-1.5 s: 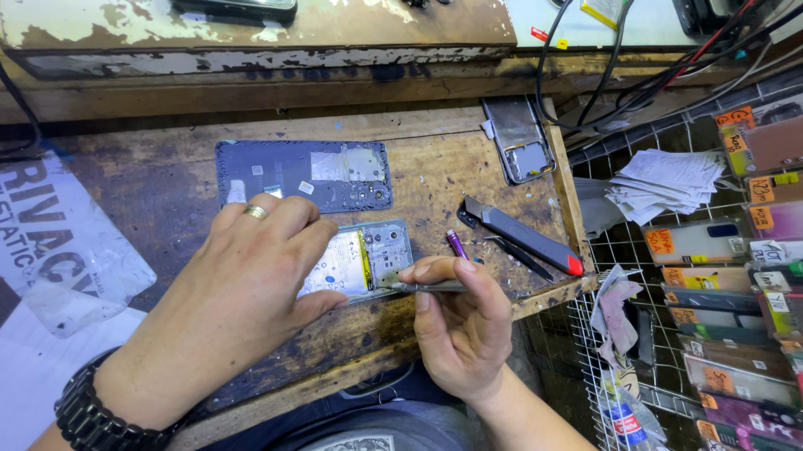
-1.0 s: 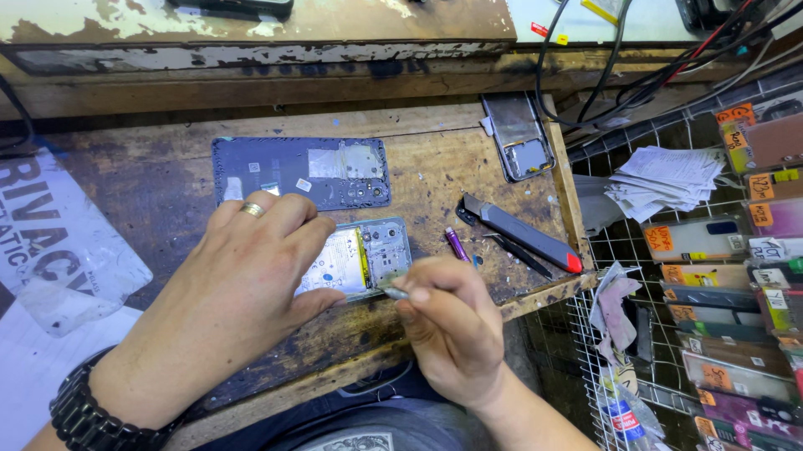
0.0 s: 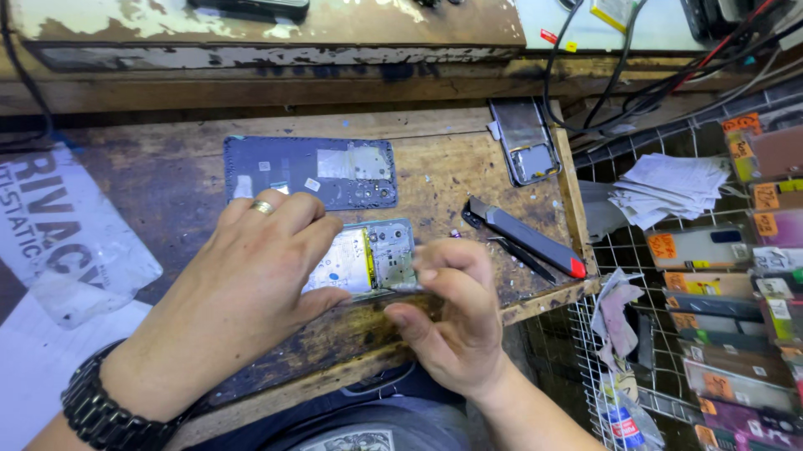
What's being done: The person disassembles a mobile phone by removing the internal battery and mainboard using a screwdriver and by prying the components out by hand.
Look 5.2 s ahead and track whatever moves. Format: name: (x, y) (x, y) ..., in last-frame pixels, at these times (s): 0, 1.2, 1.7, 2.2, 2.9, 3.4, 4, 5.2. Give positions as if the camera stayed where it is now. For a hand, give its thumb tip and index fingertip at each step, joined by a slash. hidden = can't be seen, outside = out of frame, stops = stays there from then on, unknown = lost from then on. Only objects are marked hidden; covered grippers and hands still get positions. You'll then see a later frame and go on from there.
silver precision screwdriver: (404, 289) (438, 255) (430, 260) (441, 238) (456, 235) (489, 228) (458, 247) hidden
opened phone with exposed battery: (335, 263) (336, 264) (333, 263) (333, 266) (334, 263) (337, 263) (322, 284) (300, 286)
left hand: (344, 302)/(336, 236) (346, 306)/(335, 237) (343, 305)/(333, 238) (340, 306)/(331, 243) (343, 305)/(334, 241) (329, 323)/(332, 233) (255, 353)/(218, 237) (247, 350)/(203, 252)
right hand: (402, 310)/(433, 275) (422, 269)/(464, 225) (417, 275)/(454, 231) (418, 256)/(456, 210) (444, 244)/(488, 203) (473, 240)/(512, 187) (458, 249)/(471, 208) (242, 302)/(236, 272)

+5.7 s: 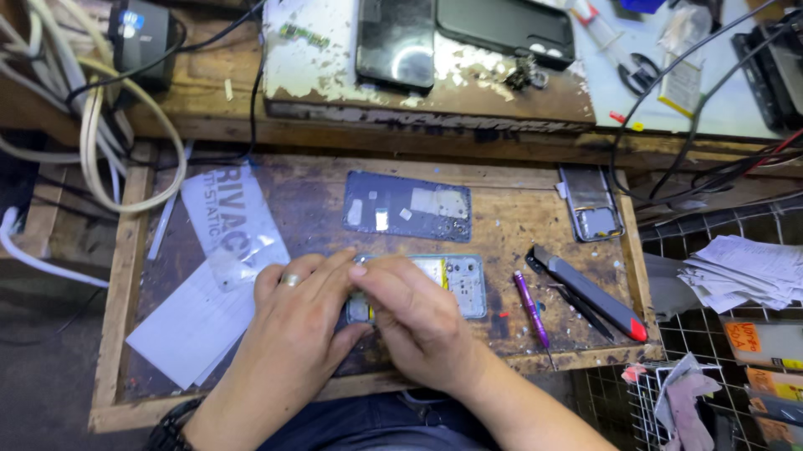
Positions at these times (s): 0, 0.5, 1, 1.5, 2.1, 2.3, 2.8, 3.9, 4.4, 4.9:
silver precision screwdriver: hidden (369, 268) (381, 281) (371, 283) (402, 263) (411, 254) (411, 249) (379, 244) (403, 253) (392, 260)
opened phone with exposed battery: (419, 283) (418, 292) (419, 290) (415, 289) (400, 288) (396, 294) (399, 293) (404, 293) (405, 309) (460, 252)
left hand: (359, 332)/(358, 261) (361, 298)/(362, 276) (361, 300)/(362, 277) (363, 293)/(360, 272) (360, 282)/(356, 277) (359, 282)/(352, 283) (342, 280)/(335, 279) (352, 316)/(346, 276) (381, 287)/(387, 261) (455, 327)/(448, 304)
right hand: (375, 304)/(362, 278) (372, 287)/(384, 257) (375, 298)/(390, 263) (381, 286)/(384, 261) (396, 278)/(411, 225) (404, 269)/(428, 219) (396, 266)/(418, 217) (380, 244)/(377, 217) (415, 251)/(420, 232) (367, 258)/(362, 241)

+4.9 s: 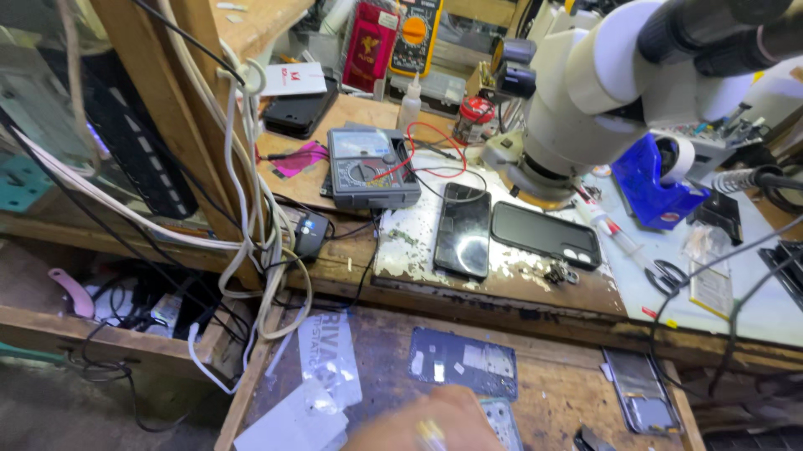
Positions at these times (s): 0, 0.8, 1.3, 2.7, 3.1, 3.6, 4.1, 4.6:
silver precision screwdriver: (443, 423) (427, 431) (432, 420) (450, 421) (438, 419) (439, 413) (430, 414) (429, 418)
opened phone with exposed battery: (497, 426) outside stops
left hand: outside (458, 445)/(459, 413) (437, 430)/(432, 406) outside/(408, 424) outside/(414, 428) outside/(409, 418) (406, 429)/(411, 421) (413, 432)/(415, 425)
right hand: (421, 418)/(421, 402) (423, 442)/(437, 412) (429, 430)/(437, 400) (440, 438)/(465, 391) (431, 424)/(440, 393) (429, 430)/(441, 393) (433, 439)/(433, 400) (433, 432)/(441, 400)

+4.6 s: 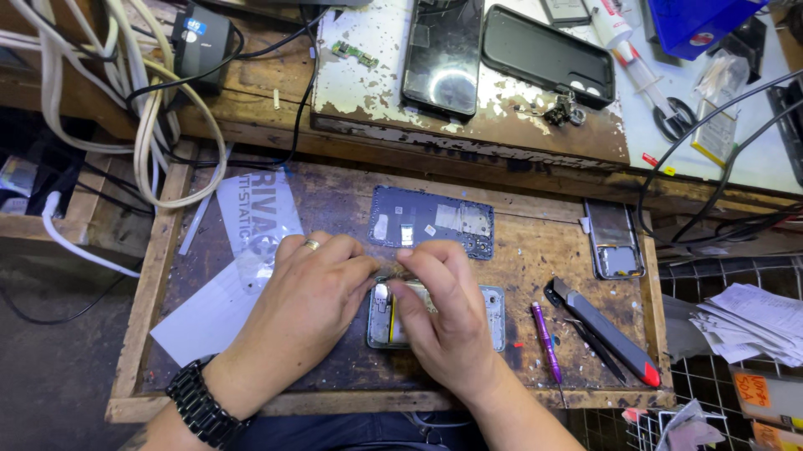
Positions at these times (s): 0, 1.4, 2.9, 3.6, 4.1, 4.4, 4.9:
silver precision screwdriver: (390, 271) (402, 315) (400, 316) (427, 322) (410, 327) (394, 322) (403, 326)
left hand: (372, 286)/(375, 278) (376, 303)/(376, 280) (378, 303)/(375, 280) (369, 294)/(375, 278) (376, 300)/(375, 278) (376, 309)/(376, 279) (378, 308)/(374, 283)
right hand: (396, 284)/(405, 250) (406, 327)/(419, 301) (401, 331)/(396, 300) (423, 339)/(457, 301) (411, 336)/(427, 311) (399, 329)/(404, 311) (397, 328)/(414, 310)

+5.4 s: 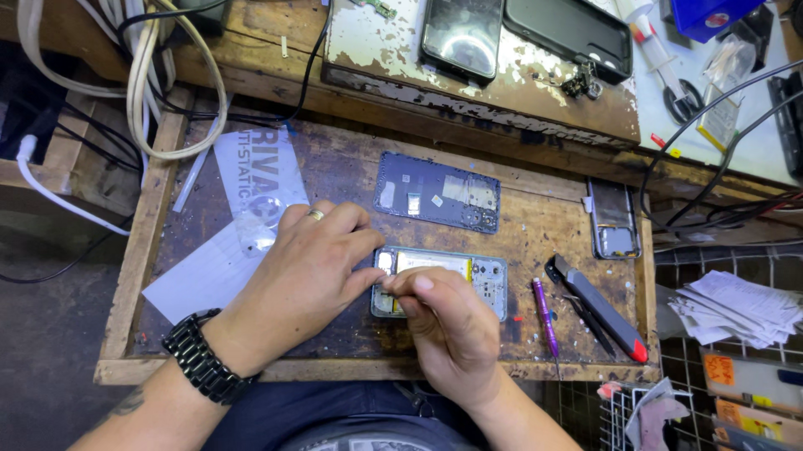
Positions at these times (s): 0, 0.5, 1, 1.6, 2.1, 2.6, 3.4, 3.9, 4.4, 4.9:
silver precision screwdriver: (399, 293) (414, 295) (414, 303) (403, 287) (408, 297) (407, 300) (440, 306) (417, 307) (429, 288) (424, 293)
right hand: (403, 301)/(415, 277) (393, 295)/(426, 270) (401, 298)/(426, 270) (417, 316)/(430, 288) (423, 318)/(432, 284) (403, 317)/(423, 285) (433, 320)/(471, 287) (409, 322)/(436, 302) (428, 304)/(446, 268) (423, 305)/(442, 280)

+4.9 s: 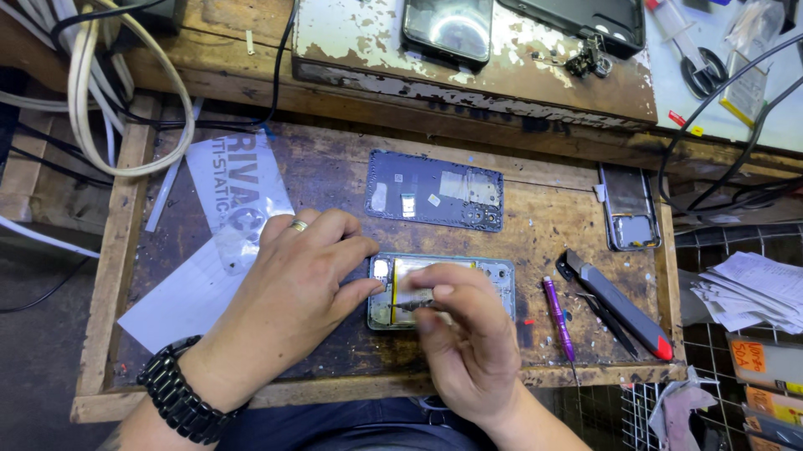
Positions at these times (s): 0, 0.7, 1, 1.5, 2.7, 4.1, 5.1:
silver precision screwdriver: (422, 303) (421, 302) (421, 311) (418, 306) (380, 278) (374, 284) (396, 291)
left hand: (378, 291)/(372, 257) (372, 288)/(370, 259) (365, 275)/(370, 259) (362, 273)/(371, 256) (361, 279)/(370, 264) (363, 277)/(365, 265) (367, 281)/(370, 261)
right hand: (421, 315)/(440, 290) (419, 320)/(427, 284) (412, 320)/(432, 288) (417, 322)/(435, 287) (386, 301)/(389, 277) (388, 301)/(387, 275) (392, 305)/(410, 268)

